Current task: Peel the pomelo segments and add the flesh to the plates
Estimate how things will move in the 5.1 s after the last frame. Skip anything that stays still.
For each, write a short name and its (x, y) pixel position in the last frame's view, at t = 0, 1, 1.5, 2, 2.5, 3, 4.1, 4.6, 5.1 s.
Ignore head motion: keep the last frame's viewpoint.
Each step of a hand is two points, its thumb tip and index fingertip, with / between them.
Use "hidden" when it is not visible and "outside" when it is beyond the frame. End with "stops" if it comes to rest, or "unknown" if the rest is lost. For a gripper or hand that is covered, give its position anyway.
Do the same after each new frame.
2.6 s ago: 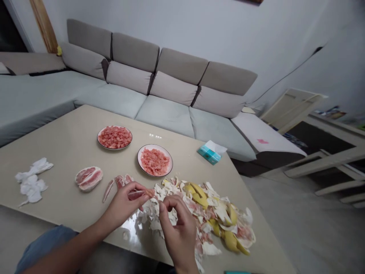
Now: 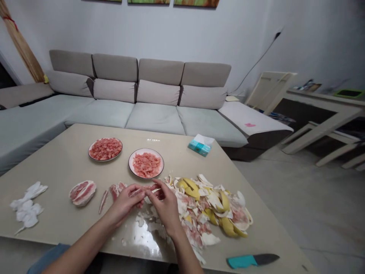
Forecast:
pink pomelo segment: (139, 194) (125, 187) (128, 190) (126, 187) (124, 187) (126, 190) (128, 192) (126, 190) (131, 194)
left hand: (146, 192)/(147, 192) (131, 185)/(131, 185) (131, 188)/(131, 185) (129, 185)/(130, 184) (129, 185)/(128, 184) (129, 193)/(132, 189) (130, 196)/(130, 192) (129, 192)/(132, 188) (136, 199)/(134, 189)
right hand: (149, 190)/(151, 181) (136, 179)/(135, 181) (139, 183)/(137, 188) (144, 168)/(143, 169) (139, 185)/(137, 185) (137, 195)/(134, 193) (137, 198)/(133, 201) (141, 194)/(138, 192) (139, 198)/(137, 202)

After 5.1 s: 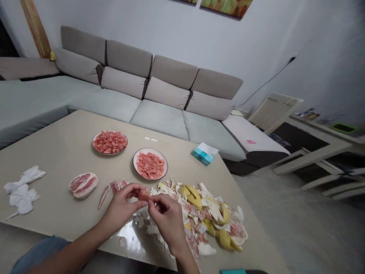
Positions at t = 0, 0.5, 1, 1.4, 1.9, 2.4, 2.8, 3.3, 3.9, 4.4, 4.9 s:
pink pomelo segment: (141, 196) (141, 193) (144, 197) (143, 200) (143, 201) (141, 201) (142, 200) (144, 206) (144, 209) (140, 205) (141, 201)
left hand: (147, 202)/(144, 191) (145, 197)/(143, 187) (147, 205)/(148, 191) (145, 207)/(148, 193) (146, 201)/(147, 196) (145, 204)/(147, 192) (148, 202)/(149, 194) (150, 206)/(153, 196) (151, 208)/(156, 196) (144, 192)/(150, 190) (143, 194)/(147, 185)
right hand: (149, 201)/(146, 205) (151, 198)/(148, 199) (149, 204)/(147, 209) (147, 206)/(153, 210) (148, 198)/(148, 202) (152, 200)/(153, 202) (144, 197)/(148, 206) (150, 199)/(156, 216) (150, 198)/(148, 209) (150, 199)/(146, 212) (151, 198)/(151, 199)

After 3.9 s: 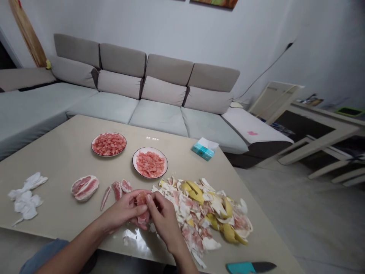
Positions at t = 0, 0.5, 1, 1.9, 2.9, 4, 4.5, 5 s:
pink pomelo segment: (143, 208) (139, 204) (140, 200) (142, 202) (141, 202) (138, 200) (141, 203) (142, 200)
left hand: (150, 206)/(155, 194) (142, 190)/(149, 188) (142, 193)/(146, 184) (145, 197)/(145, 186) (146, 204)/(150, 197) (143, 200)/(148, 194) (142, 203)/(149, 199) (140, 201)/(149, 195)
right hand: (148, 197)/(148, 207) (148, 197)/(145, 210) (150, 196)/(150, 197) (150, 201)/(145, 215) (151, 205)/(150, 194) (154, 200)/(153, 199) (154, 208)/(150, 203) (159, 206)/(157, 206)

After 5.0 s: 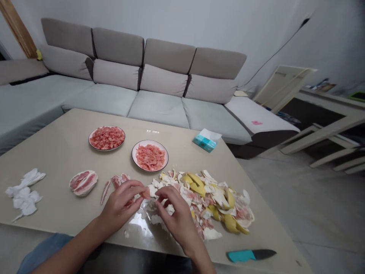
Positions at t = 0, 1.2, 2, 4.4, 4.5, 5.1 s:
pink pomelo segment: (141, 195) (142, 200) (139, 200) (144, 204) (140, 201) (138, 204)
left hand: (138, 196)/(148, 190) (143, 201)/(149, 198) (146, 195)/(146, 195) unknown
right hand: (159, 201)/(157, 201) (155, 203)/(153, 192) (156, 207)/(155, 208) (148, 212)/(148, 202) (147, 206)/(147, 201) (154, 179)/(153, 182)

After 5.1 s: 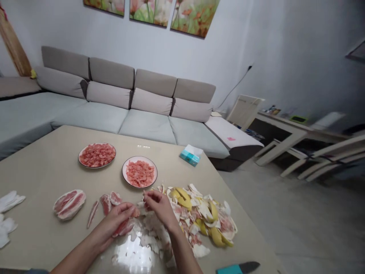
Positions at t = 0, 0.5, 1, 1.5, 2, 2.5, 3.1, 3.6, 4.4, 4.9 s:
pink pomelo segment: (128, 221) (120, 212) (128, 216) (128, 213) (127, 212) (125, 215) (125, 214) (124, 214) (127, 217) (128, 216)
left hand: (136, 206)/(137, 214) (128, 197)/(130, 203) (136, 208)/(137, 209) (138, 216)/(137, 211) (137, 212)/(136, 209) (134, 207)/(134, 209) (134, 207)/(134, 209) (135, 206)/(134, 208) (137, 221)/(137, 216) (138, 218)/(138, 213)
right hand: (144, 194)/(143, 198) (146, 178)/(144, 173) (136, 214)/(136, 211) (138, 216)/(136, 211) (139, 210)/(138, 210) (140, 207)/(140, 210) (145, 201)/(143, 206) (152, 177)/(152, 174) (136, 217)/(136, 218) (136, 213)/(139, 216)

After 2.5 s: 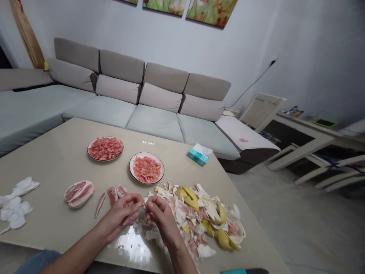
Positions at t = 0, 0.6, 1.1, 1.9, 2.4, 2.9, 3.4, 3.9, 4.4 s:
left hand: (143, 203)/(143, 204) (143, 202)/(142, 204) (144, 201)/(142, 203) (145, 217)/(145, 211) (146, 214)/(146, 209) (148, 210)/(145, 208) (145, 205)/(146, 207) (145, 205)/(148, 204) (144, 206)/(148, 205)
right hand: (148, 203)/(148, 206) (153, 197)/(151, 202) (160, 173)/(160, 171) (144, 212)/(144, 213) (145, 209)/(147, 211) (145, 206)/(147, 211) (151, 202)/(152, 206) (155, 198)/(154, 201) (157, 198)/(156, 201)

